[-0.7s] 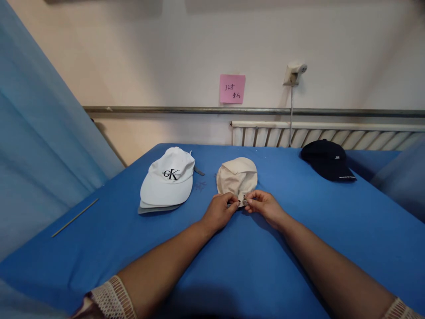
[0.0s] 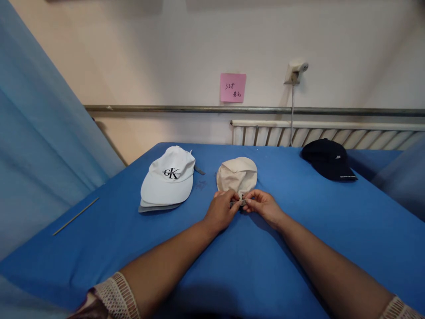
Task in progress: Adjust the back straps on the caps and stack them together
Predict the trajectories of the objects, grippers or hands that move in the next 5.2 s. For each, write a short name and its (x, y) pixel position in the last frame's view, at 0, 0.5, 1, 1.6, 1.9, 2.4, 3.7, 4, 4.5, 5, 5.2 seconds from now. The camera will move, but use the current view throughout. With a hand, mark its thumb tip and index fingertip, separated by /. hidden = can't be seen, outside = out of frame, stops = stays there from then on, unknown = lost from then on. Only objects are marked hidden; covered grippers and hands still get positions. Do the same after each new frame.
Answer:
right hand: (245, 200)/(247, 200) (246, 196)/(249, 196) (249, 193)/(248, 196) (248, 193)/(250, 196) (246, 194)/(249, 197) (248, 193)/(250, 196) (249, 193)/(251, 196) (250, 195)/(251, 196) (250, 201)/(246, 189) (243, 204)/(241, 203) (244, 205)/(242, 203)

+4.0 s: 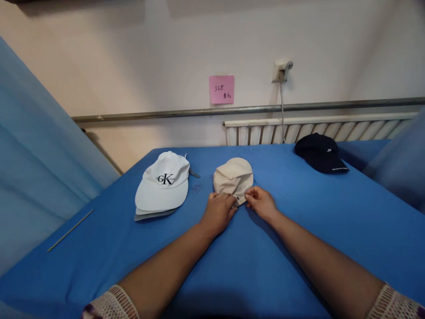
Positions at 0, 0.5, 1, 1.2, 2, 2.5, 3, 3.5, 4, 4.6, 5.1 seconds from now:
right hand: (245, 195)/(246, 196) (246, 201)/(241, 189) (239, 204)/(237, 204) (240, 205)/(238, 204) (239, 205)/(240, 203) (240, 207)/(237, 205) (243, 206)/(246, 202) (244, 203)/(245, 197) (245, 198)/(248, 193) (241, 202)/(241, 200) (238, 200)/(240, 199)

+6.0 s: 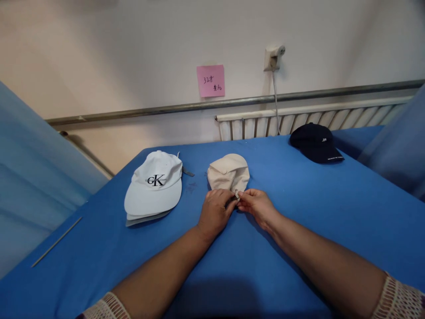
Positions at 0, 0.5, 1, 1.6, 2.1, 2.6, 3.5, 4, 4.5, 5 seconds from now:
left hand: (236, 201)/(236, 199) (234, 197)/(235, 198) (235, 198)/(234, 197) (238, 201)/(235, 198) (238, 202)/(234, 199) (237, 202)/(234, 199) (237, 192)/(232, 195) (236, 192)/(232, 195) (233, 193)/(231, 192) (235, 202)/(235, 197)
right hand: (237, 191)/(242, 198) (236, 190)/(241, 197) (237, 192)/(241, 197) (234, 192)/(243, 196) (235, 197)/(241, 198) (235, 200)/(241, 197) (232, 201)/(237, 198) (231, 200)/(239, 197) (232, 195)/(238, 198) (239, 188)/(236, 194)

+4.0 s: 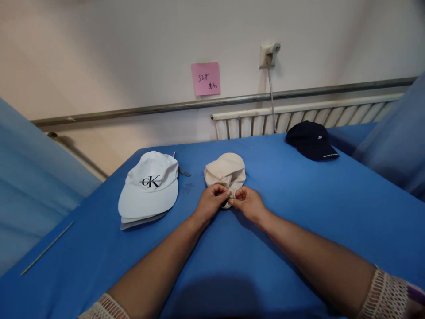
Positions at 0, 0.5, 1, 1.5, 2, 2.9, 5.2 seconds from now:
left hand: (233, 192)/(229, 195) (229, 193)/(228, 192) (231, 202)/(231, 197) (226, 199)/(228, 194) (229, 198)/(228, 195) (231, 201)/(227, 195) (228, 199)/(224, 203)
right hand: (228, 200)/(235, 197) (229, 195)/(235, 198) (235, 188)/(233, 194) (239, 190)/(239, 185) (237, 190)/(238, 185) (236, 197)/(232, 183) (231, 202)/(231, 192)

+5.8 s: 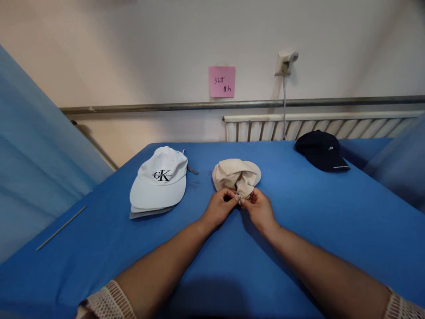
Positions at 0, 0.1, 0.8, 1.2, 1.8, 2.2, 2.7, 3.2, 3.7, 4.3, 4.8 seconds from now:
left hand: (240, 198)/(236, 201) (240, 198)/(236, 201) (239, 199)/(233, 203) (239, 199)/(235, 203) (239, 195)/(238, 198) (237, 195)/(234, 200) (238, 198)/(235, 201) (238, 197)/(234, 201) (238, 195)/(234, 197) (238, 199)/(238, 192) (236, 198)/(241, 195)

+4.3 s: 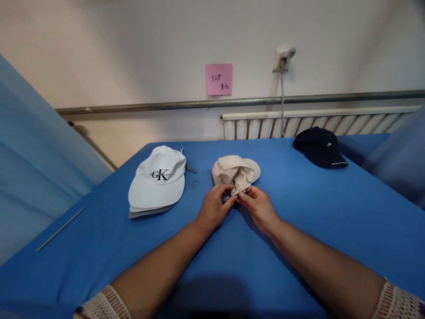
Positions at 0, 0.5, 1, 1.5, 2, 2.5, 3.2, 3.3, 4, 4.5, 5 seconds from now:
right hand: (239, 193)/(239, 190) (240, 192)/(243, 195) (241, 193)/(246, 190) (241, 193)/(238, 188) (241, 195)/(239, 195) (242, 193)/(238, 193) (243, 195)/(244, 197) (244, 195)/(244, 196) (244, 194)/(242, 192) (248, 194)/(245, 193) (244, 203)/(241, 199)

